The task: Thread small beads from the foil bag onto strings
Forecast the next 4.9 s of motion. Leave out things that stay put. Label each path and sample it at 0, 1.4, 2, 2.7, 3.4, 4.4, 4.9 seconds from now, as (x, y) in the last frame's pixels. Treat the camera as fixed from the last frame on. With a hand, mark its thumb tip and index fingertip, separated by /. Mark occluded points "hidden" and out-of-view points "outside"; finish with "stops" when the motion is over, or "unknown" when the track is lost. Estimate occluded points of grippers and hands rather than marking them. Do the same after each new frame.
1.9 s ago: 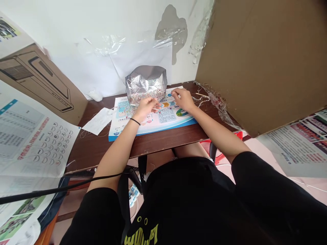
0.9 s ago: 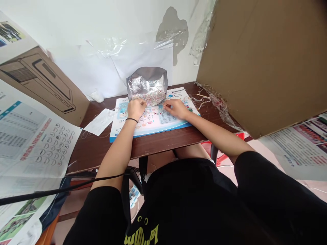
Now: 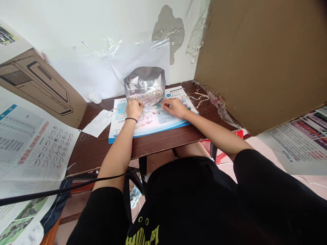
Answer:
thin string with small beads: (154, 110) (161, 106) stops
left hand: (141, 104)/(143, 107) (160, 107)/(160, 103) (160, 104)/(160, 104) stops

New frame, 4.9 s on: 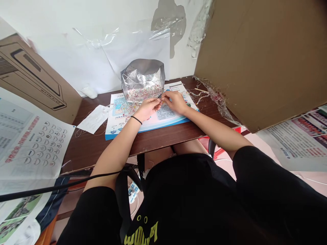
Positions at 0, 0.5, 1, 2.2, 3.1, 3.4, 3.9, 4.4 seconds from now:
thin string with small beads: (160, 101) (160, 102) (160, 101) (152, 108) (152, 108) (152, 108) (161, 101) (160, 101)
left hand: (160, 100)/(161, 101) (160, 99)/(160, 102) (160, 97)/(160, 101) (136, 92)/(136, 89) (139, 100)/(140, 102) (143, 93)/(142, 95) (161, 99)/(161, 98) (161, 97)/(162, 98)

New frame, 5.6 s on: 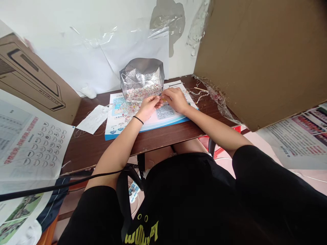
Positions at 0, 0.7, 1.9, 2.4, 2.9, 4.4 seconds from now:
thin string with small beads: (160, 100) (160, 99) (153, 105) (152, 105) (157, 102) (153, 107)
left hand: (161, 95)/(161, 99) (162, 95)/(161, 100) (133, 87)/(135, 90) (130, 89)/(129, 93) (157, 93)/(157, 98) (143, 101)/(144, 102)
right hand: (164, 95)/(161, 98) (162, 96)/(160, 99) (166, 99)/(164, 99) (172, 96)/(168, 98) (160, 97)/(160, 98) (160, 99)/(161, 102)

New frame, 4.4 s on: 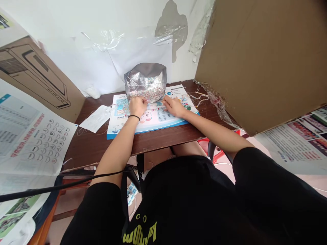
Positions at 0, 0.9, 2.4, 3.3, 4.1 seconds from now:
thin string with small beads: (155, 109) (159, 104) (156, 109) (162, 102) (163, 103)
left hand: (146, 103)/(147, 104) (155, 102)/(156, 100) (166, 103)/(157, 109) (161, 105)/(161, 100) (161, 105)/(162, 101)
right hand: (163, 102)/(163, 105) (161, 102)/(162, 106) (157, 111)/(160, 117) (164, 98)/(162, 99) (164, 99)/(164, 102)

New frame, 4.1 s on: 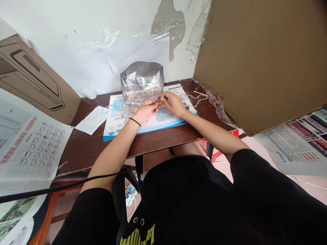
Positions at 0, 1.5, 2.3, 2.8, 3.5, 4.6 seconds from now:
thin string with small beads: (160, 103) (159, 103) (159, 104) (156, 104) (151, 107) (157, 105)
left hand: (159, 105)/(160, 101) (160, 104)/(161, 102) (159, 99)/(159, 103) (149, 92)/(150, 98) (118, 87)/(123, 91) (159, 101)/(158, 107)
right hand: (161, 99)/(162, 102) (162, 99)/(163, 102) (159, 101)/(159, 103) (165, 98)/(164, 99) (173, 95)/(171, 96) (156, 108)/(157, 104)

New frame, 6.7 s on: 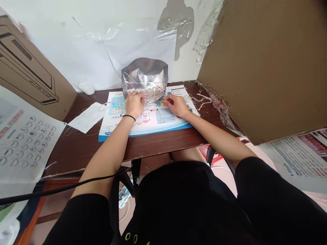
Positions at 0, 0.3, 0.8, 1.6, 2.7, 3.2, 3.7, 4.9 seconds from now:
thin string with small beads: (154, 108) (159, 107) (161, 103) (161, 103) (161, 103) (162, 104) (161, 104) (157, 105)
left hand: (143, 99)/(145, 101) (155, 99)/(156, 99) (160, 102)/(160, 101) (161, 102)/(161, 102) (162, 102)/(161, 102) (163, 102)/(161, 102) (163, 101)/(161, 103) (144, 88)/(143, 93)

